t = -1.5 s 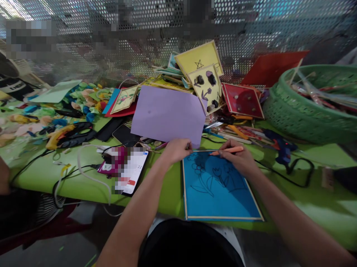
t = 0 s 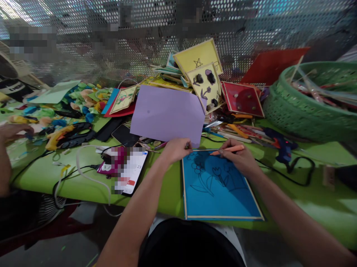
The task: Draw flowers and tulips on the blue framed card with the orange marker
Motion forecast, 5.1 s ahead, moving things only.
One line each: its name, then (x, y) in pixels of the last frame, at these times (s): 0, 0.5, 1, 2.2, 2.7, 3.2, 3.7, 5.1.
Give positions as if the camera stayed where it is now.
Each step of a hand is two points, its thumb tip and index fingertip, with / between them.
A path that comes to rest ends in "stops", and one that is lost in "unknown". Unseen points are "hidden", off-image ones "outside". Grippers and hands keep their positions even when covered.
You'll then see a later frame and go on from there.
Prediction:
right hand: (218, 150)/(223, 151) (218, 150)/(223, 151) (223, 148)/(226, 150) (221, 149)/(225, 150) (220, 149)/(223, 150) (221, 149)/(224, 150) (221, 149)/(224, 150) (226, 149)/(229, 150)

